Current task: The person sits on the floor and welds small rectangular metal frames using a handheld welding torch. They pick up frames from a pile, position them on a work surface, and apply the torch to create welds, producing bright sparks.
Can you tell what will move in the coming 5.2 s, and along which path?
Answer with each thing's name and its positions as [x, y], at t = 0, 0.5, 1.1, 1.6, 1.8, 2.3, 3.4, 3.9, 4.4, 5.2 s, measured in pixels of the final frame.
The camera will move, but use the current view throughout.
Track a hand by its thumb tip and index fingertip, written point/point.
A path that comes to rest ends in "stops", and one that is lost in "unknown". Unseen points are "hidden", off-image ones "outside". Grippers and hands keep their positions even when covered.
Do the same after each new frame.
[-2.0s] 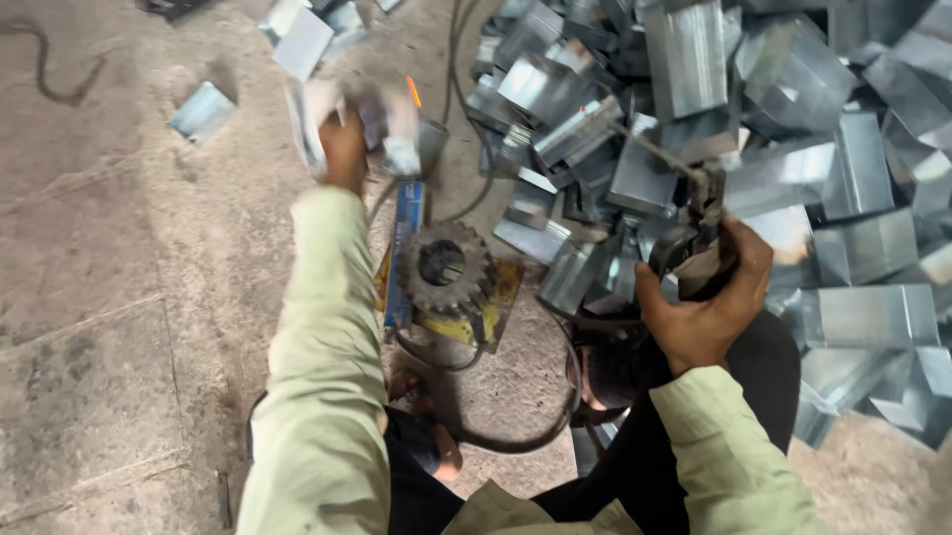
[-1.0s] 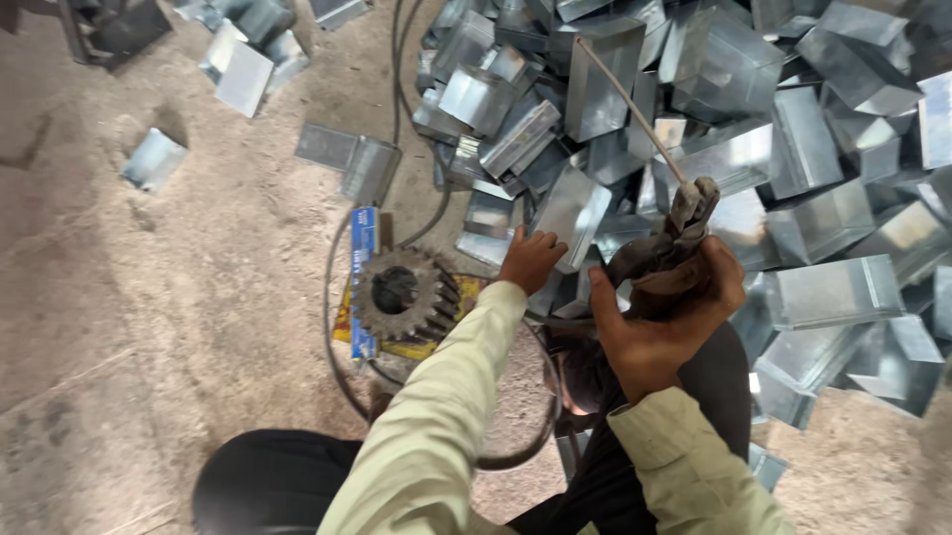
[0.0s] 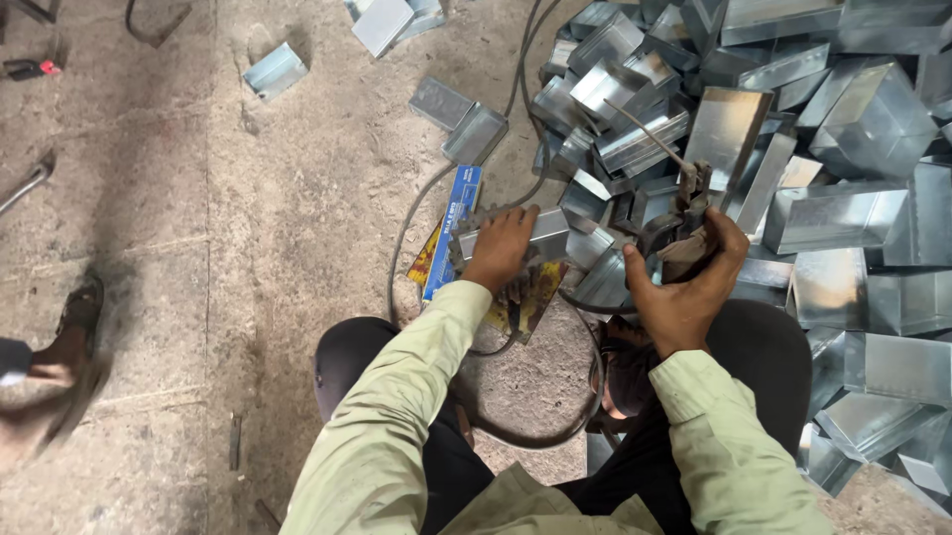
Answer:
welding electrode holder with rod: [680, 230] [631, 249] [628, 233] [624, 246] [622, 231] [618, 231] [644, 226] [648, 223] [621, 239] [621, 242]
small rectangular metal frame: [518, 238] [467, 212] [486, 199] [478, 200] [475, 201] [475, 201] [475, 201] [476, 160] [471, 185] [466, 185]
left hand: [525, 244]/[536, 202] [480, 219]/[485, 180] [480, 176]/[468, 123] [440, 153]/[427, 114] [437, 152]/[426, 115] [437, 154]/[429, 120] [436, 148]/[425, 116] [481, 186]/[458, 167] [469, 184]/[465, 190] [473, 187]/[476, 195]
right hand: [629, 248]/[713, 210] [605, 277]/[648, 223] [603, 268]/[645, 213] [599, 262]/[636, 210] [600, 260]/[639, 208] [597, 261]/[633, 208] [612, 251]/[660, 203] [615, 249]/[666, 204] [599, 272]/[637, 217] [600, 268]/[630, 219]

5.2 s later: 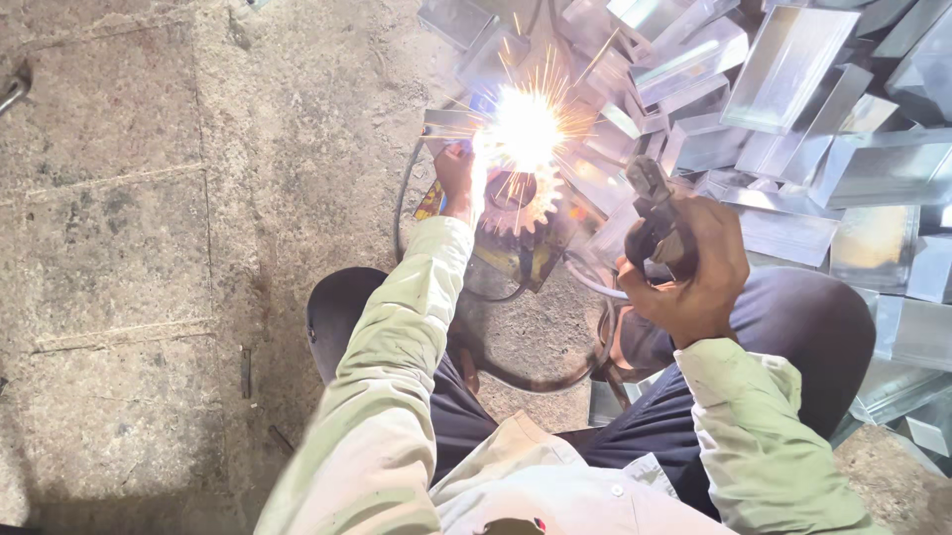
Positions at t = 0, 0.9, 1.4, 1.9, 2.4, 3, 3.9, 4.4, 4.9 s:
welding electrode holder with rod: [660, 226] [713, 217] [719, 214] [701, 218] [689, 224] [665, 187] [656, 193] [656, 196] [726, 181]
small rectangular metal frame: [473, 131] [485, 162] [490, 156] [503, 171] [503, 153] [491, 139] stops
left hand: [480, 131]/[483, 140] [494, 130]/[500, 141] [511, 164]/[512, 141] [525, 146]/[510, 143] [499, 127]/[493, 125] [388, 43]/[381, 24] [380, 63]/[377, 54] stops
right hand: [631, 253]/[677, 200] [668, 245]/[744, 197] [671, 244]/[748, 196] [662, 249]/[730, 194] [653, 254]/[716, 196] [635, 222]/[693, 163] [626, 227]/[680, 165] [628, 230]/[681, 168] [701, 187]/[754, 158]

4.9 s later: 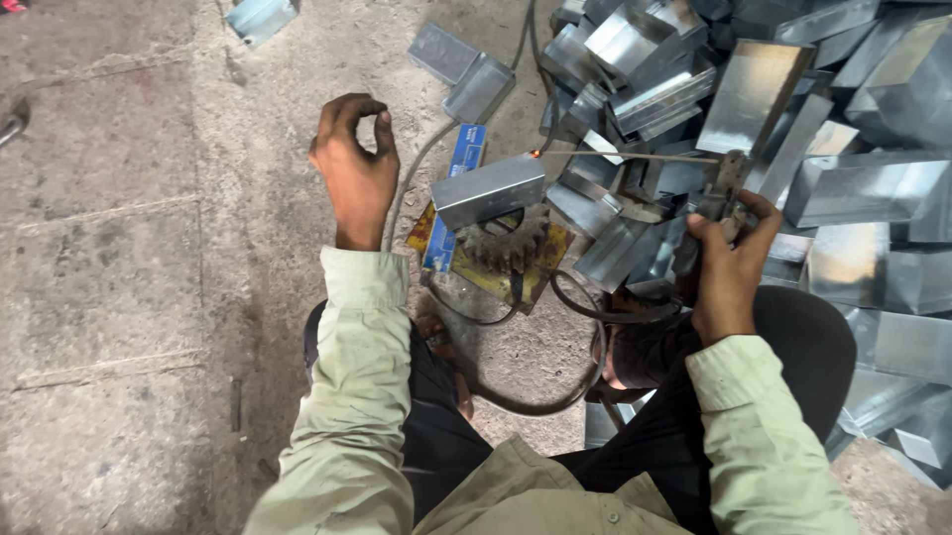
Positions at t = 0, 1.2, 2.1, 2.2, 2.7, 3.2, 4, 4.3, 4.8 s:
welding electrode holder with rod: [711, 215] [631, 243] [729, 213] [703, 229] [651, 241] [665, 212] [658, 251] [657, 247] [678, 236]
left hand: [381, 116]/[378, 111] [386, 113]/[384, 107] [386, 113]/[383, 106] [387, 113]/[383, 106] [385, 109]/[381, 102] [365, 87]/[362, 78] [382, 116]/[382, 108] stops
right hand: [688, 222]/[737, 193] [607, 272]/[644, 216] [679, 231]/[751, 197] [655, 245]/[726, 200] [619, 266]/[666, 202] [633, 236]/[687, 180] [625, 275]/[672, 212] [625, 274]/[671, 211] [646, 260]/[699, 213]

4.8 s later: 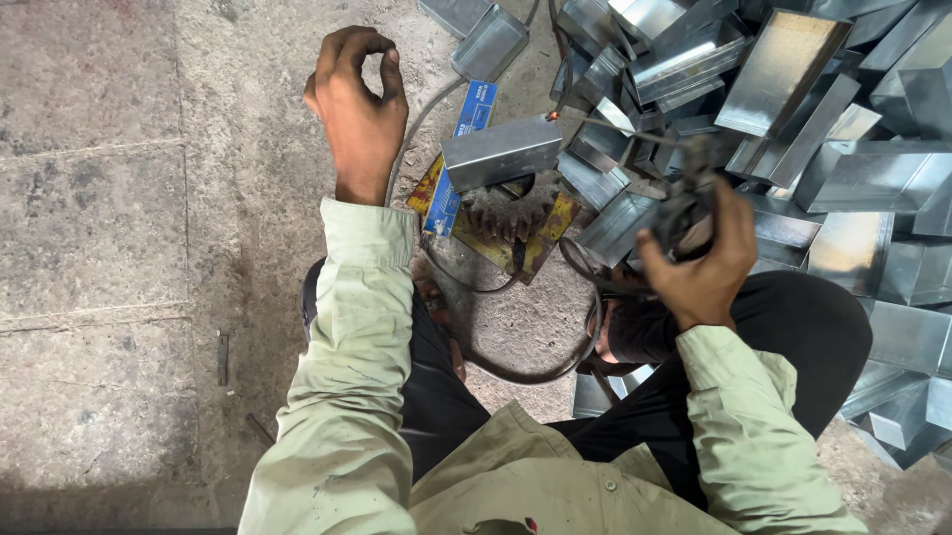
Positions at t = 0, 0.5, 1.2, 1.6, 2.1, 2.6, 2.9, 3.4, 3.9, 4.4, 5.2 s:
welding electrode holder with rod: [686, 205] [693, 217] [667, 218] [668, 222] [666, 220] [729, 210] [724, 207] [708, 214] [660, 228] [662, 232] [657, 224]
small rectangular metal frame: [501, 152] [501, 152] [501, 152] [501, 152] [501, 152] [501, 152] [510, 153] [493, 103] [489, 123] stops
left hand: [390, 55]/[387, 47] [394, 57]/[391, 48] [393, 58]/[392, 49] [395, 60]/[389, 50] [391, 63]/[389, 50] [345, 35]/[336, 21] [506, 150]/[485, 92] [485, 118]/[472, 110] [481, 122]/[483, 125] [481, 121]/[488, 126] [484, 120]/[492, 127]
right hand: [650, 229]/[710, 182] [655, 237]/[716, 188] [631, 244]/[684, 186] [632, 244]/[690, 189] [630, 247]/[687, 189] [682, 233]/[752, 187] [675, 230]/[745, 185] [663, 237]/[732, 189] [623, 257]/[674, 193] [627, 261]/[678, 197] [623, 253]/[676, 189]

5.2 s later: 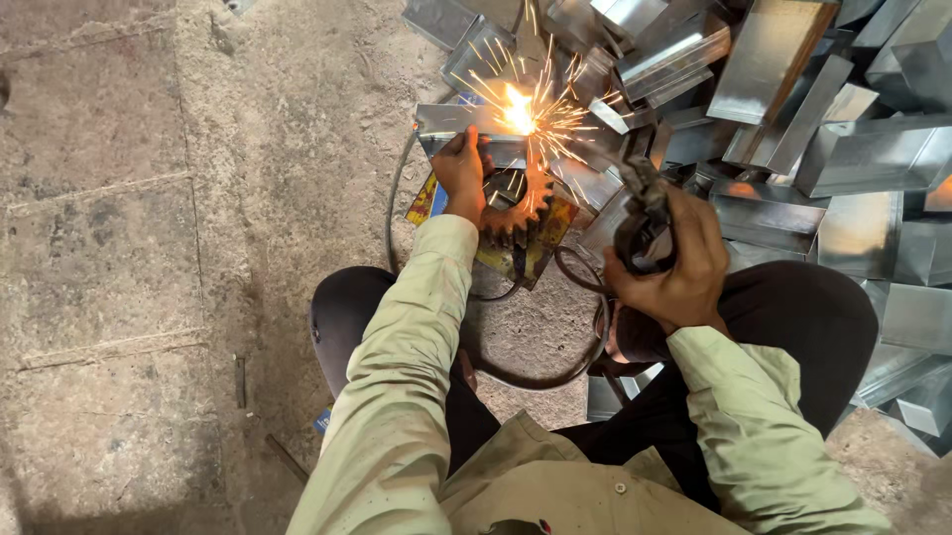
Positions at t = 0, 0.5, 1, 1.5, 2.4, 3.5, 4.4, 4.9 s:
welding electrode holder with rod: [644, 220] [641, 220] [638, 220] [642, 215] [660, 204] [884, 193] [899, 196] [736, 211]
small rectangular metal frame: hidden hidden hidden hidden hidden hidden [691, 23] [504, 168]
left hand: [473, 126]/[482, 132] [473, 127]/[482, 133] [474, 127]/[483, 133] [478, 129]/[485, 134] [467, 115]/[477, 128] outside [687, 62]/[684, 43] [472, 179]/[477, 132]
right hand: [612, 250]/[659, 183] [610, 250]/[654, 181] [610, 250]/[654, 183] [613, 249]/[655, 183] [621, 226]/[684, 164] [776, 198]/[934, 180] [789, 203]/outside [678, 232]/[788, 189]

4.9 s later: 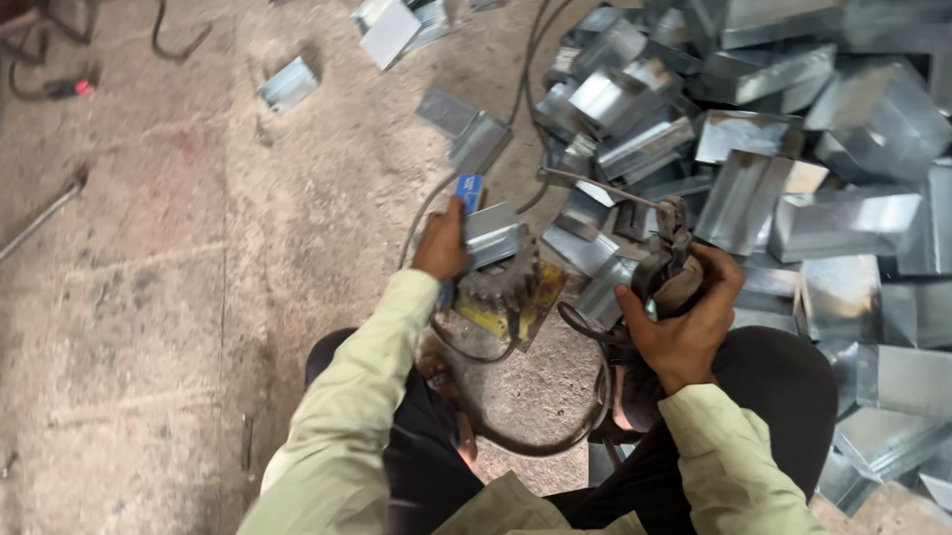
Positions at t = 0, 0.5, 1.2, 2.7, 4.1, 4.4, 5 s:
welding electrode holder with rod: [665, 265] [619, 281] [610, 280] [611, 277] [635, 261] stops
small rectangular metal frame: [488, 236] [471, 226] [480, 226] [488, 223] [461, 217] [456, 220] [475, 215]
left hand: [460, 245]/[464, 206] [466, 235]/[471, 188] [473, 231]/[472, 193] [476, 210]/[469, 187] [460, 211]/[472, 185] [444, 221]/[462, 196] [463, 222]/[456, 194]
right hand: [622, 284]/[703, 245] [593, 306]/[641, 260] [587, 303]/[624, 257] [589, 303]/[621, 257] [607, 292]/[655, 254] stops

